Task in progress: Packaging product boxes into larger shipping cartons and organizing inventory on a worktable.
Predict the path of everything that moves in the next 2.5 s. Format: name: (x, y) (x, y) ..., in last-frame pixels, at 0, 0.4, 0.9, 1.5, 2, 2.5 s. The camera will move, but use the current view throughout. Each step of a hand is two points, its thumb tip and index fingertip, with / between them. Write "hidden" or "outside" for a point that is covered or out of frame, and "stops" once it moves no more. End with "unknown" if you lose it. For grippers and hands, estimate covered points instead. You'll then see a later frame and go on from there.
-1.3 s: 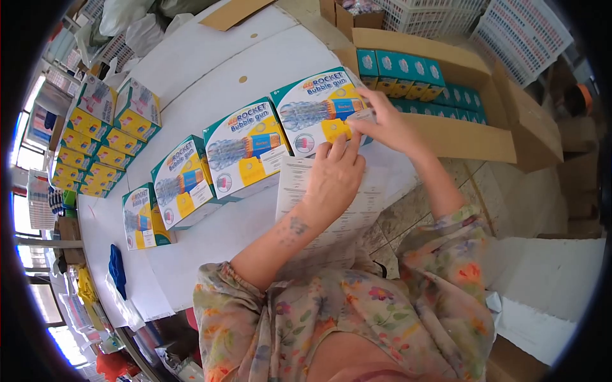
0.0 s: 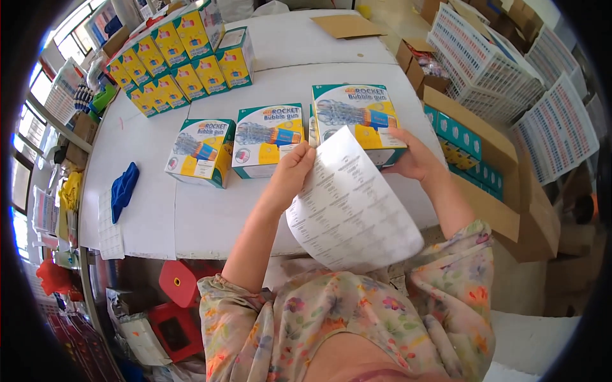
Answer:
white label sheet: (349, 205) (374, 211) (339, 186) (211, 200) (200, 196) (244, 266)
teal and yellow bubble gun box: (356, 117) (402, 151) (410, 121) stops
teal and yellow bubble gun box: (368, 153) (383, 111) (403, 82) stops
teal and yellow bubble gun box: (269, 140) (269, 140) (269, 140) (271, 137) (234, 120) (280, 194)
teal and yellow bubble gun box: (201, 151) (201, 151) (201, 151) (201, 151) (201, 151) (223, 160)
left hand: (308, 147)/(316, 149) (361, 174)/(360, 179) (302, 145)/(306, 136) (170, 158)/(175, 170) (162, 173)/(175, 165) (209, 197)/(215, 182)
right hand: (390, 128)/(374, 126) (427, 188)/(417, 158) (438, 147)/(451, 134) (267, 132)/(287, 113) (241, 109)/(258, 87) (293, 204)/(306, 154)

